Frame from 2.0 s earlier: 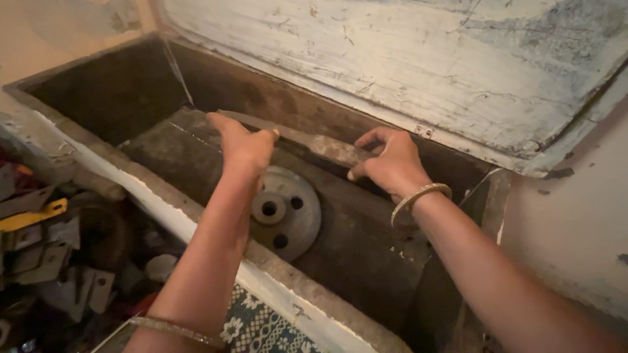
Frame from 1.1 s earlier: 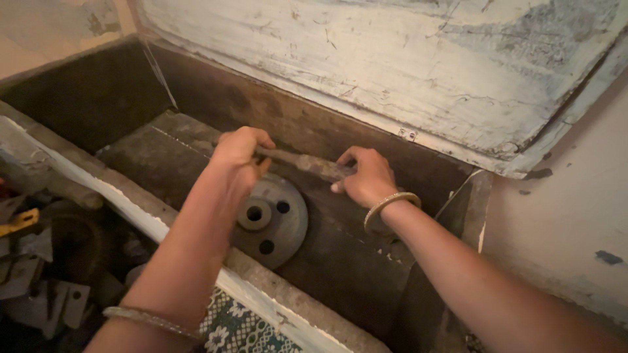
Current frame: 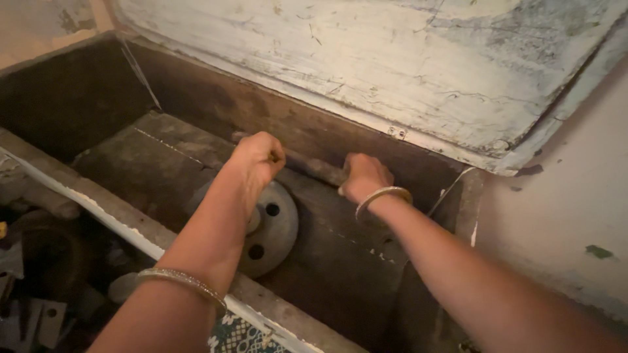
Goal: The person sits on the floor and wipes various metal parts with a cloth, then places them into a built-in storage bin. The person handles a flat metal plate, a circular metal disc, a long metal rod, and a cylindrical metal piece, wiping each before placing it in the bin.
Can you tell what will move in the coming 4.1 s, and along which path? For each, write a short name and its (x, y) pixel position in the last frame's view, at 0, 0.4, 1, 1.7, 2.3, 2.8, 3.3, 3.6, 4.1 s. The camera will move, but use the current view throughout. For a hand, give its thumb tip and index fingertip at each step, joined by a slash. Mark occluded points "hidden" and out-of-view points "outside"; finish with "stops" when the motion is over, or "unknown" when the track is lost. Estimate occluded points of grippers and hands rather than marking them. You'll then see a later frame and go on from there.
long flat rusty metal plate: (314, 168) (318, 175) (316, 190) (307, 191) (306, 190) (306, 185) (305, 184) (309, 179) (310, 182)
left hand: (280, 149)/(274, 139) (283, 150)/(284, 141) (293, 160)/(290, 153) (289, 157)/(288, 150) (284, 160)/(274, 148) (285, 155)/(273, 145) (278, 171)/(260, 143) stops
right hand: (341, 190)/(347, 173) (340, 197)/(345, 183) (346, 183)/(339, 178) (298, 216)/(307, 199) (321, 224)/(326, 211) (328, 223)/(321, 196) (327, 208)/(321, 189) (338, 187)/(327, 168) (338, 194)/(335, 185)

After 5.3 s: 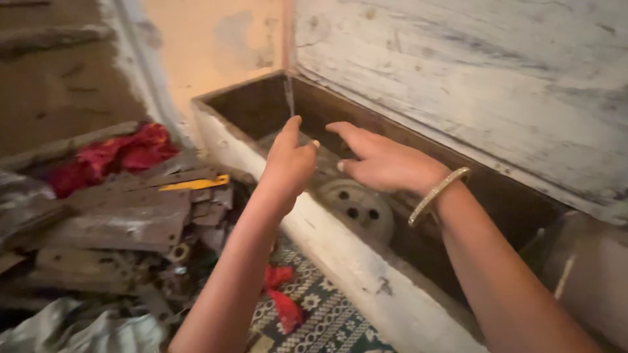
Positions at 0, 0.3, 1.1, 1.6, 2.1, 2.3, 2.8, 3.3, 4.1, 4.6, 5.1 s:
left hand: (314, 141)/(296, 114) (249, 162)/(227, 133) (107, 210)/(82, 173) (43, 241)/(10, 204) (30, 252)/outside (22, 254)/outside outside outside (1, 274)/outside (36, 269)/(15, 253) (68, 264)/(51, 250)
right hand: (345, 167)/(334, 126) (279, 189)/(255, 151) (133, 252)/(95, 205) (76, 267)/(39, 226) (40, 272)/(1, 241) (34, 282)/(6, 246) (4, 300)/outside outside (31, 302)/outside (83, 296)/(78, 261) (110, 287)/(109, 257)

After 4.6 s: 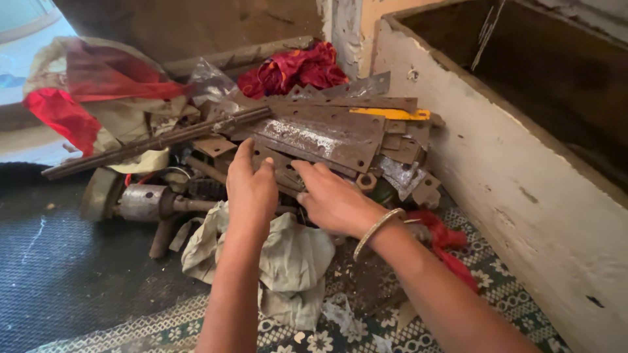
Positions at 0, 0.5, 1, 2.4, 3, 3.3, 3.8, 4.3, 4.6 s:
metal rod with cylindrical head: (204, 206) (204, 206) (204, 206) (204, 206) (204, 206) (204, 206) (155, 201) (195, 250) (199, 258)
left hand: (267, 160)/(248, 139) (279, 163)/(263, 146) (296, 169)/(274, 151) (142, 222)/(107, 205) (159, 221)/(105, 207) (141, 218)/(101, 190) (137, 218)/(113, 202) (159, 253)/(104, 269) (148, 255)/(107, 269)
right hand: (302, 198)/(297, 162) (311, 197)/(310, 166) (320, 203)/(308, 175) (176, 260)/(143, 222) (173, 268)/(175, 243) (159, 222)/(138, 185) (169, 241)/(149, 203) (171, 272)/(158, 257) (180, 272)/(173, 267)

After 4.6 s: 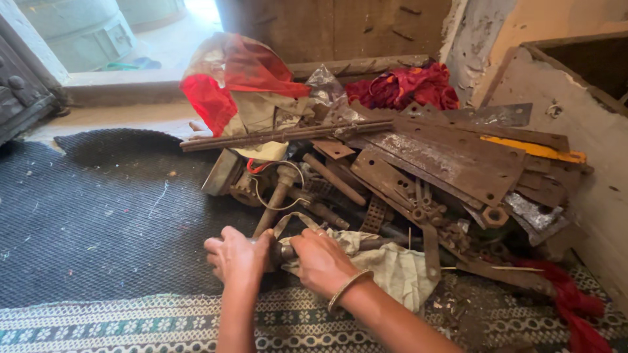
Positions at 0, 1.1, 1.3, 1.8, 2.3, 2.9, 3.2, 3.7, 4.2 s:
metal rod with cylindrical head: (299, 249) (347, 231) (352, 202) (325, 195) (283, 214) (248, 219) (258, 222) (263, 228) (259, 247)
off-white wiping cloth: (385, 270) (379, 292) (376, 302) (402, 298) (372, 276) (346, 273) (352, 257) (256, 189) (234, 156)
left hand: (271, 235)/(234, 238) (305, 222)/(296, 242) (310, 198)/(313, 214) (344, 197)/(339, 196) (300, 169)/(297, 165) (226, 158)/(236, 148) (242, 165)/(263, 171) (220, 141)/(232, 112) (183, 144)/(236, 124)
right hand: (305, 259)/(298, 253) (339, 253)/(329, 249) (328, 235)/(325, 236) (314, 270)/(291, 251) (299, 309)/(290, 290) (352, 277)/(330, 256) (362, 210)/(356, 189) (252, 148)/(246, 103) (230, 180)/(227, 112)

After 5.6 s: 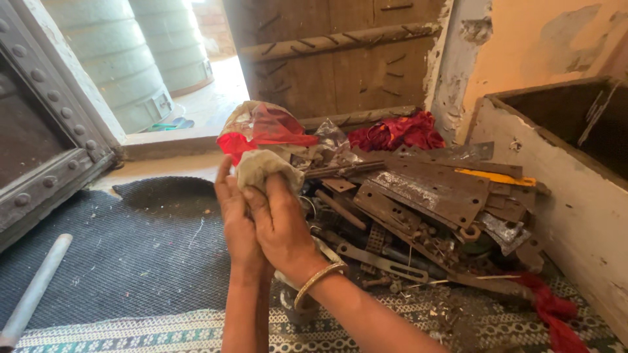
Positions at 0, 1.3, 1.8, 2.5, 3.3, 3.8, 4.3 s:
metal rod with cylindrical head: (275, 255) (271, 236) (246, 242) (261, 210) (250, 202) (236, 222) (232, 218)
off-white wiping cloth: (268, 181) (311, 277) (325, 254) (345, 270) (369, 242) (325, 259) (326, 248)
left hand: (233, 184)/(234, 159) (277, 222)/(280, 227) (246, 223)/(260, 236) (237, 201)/(267, 213) (210, 192)/(255, 208) (185, 216)/(233, 223) (190, 211)/(236, 220)
right hand: (249, 192)/(252, 178) (316, 295)/(310, 291) (315, 227)/(332, 210) (306, 228)/(308, 240) (354, 188)/(348, 197) (295, 238)/(309, 234) (312, 223)/(322, 226)

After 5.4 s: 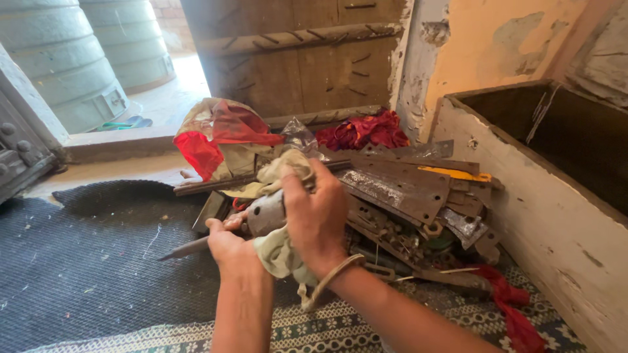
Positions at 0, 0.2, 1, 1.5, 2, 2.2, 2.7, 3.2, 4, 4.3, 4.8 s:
metal rod with cylindrical head: (231, 230) (219, 234) (203, 245) (208, 226) (193, 215) (186, 211) (216, 194) (297, 160) (503, 118) (572, 111) outside
off-white wiping cloth: (286, 221) (277, 203) (264, 206) (298, 248) (318, 285) (325, 317) (343, 291) (343, 291) (343, 291) (343, 291) hidden
left hand: (202, 218)/(223, 227) (190, 226)/(213, 229) (193, 225)/(218, 214) (205, 202)/(230, 201) (180, 196)/(210, 209) (171, 190)/(204, 204) (217, 173)/(243, 196) (302, 140)/(314, 158) (523, 107)/(523, 114) (607, 110)/(605, 109) outside
right hand: (289, 171)/(288, 176) (281, 195)/(285, 180) (252, 215)/(250, 189) (287, 191)/(294, 192) (327, 260)/(330, 267) (316, 283)/(314, 267) (298, 219)/(287, 203) (386, 235)/(369, 196) (621, 205)/(600, 151) outside outside

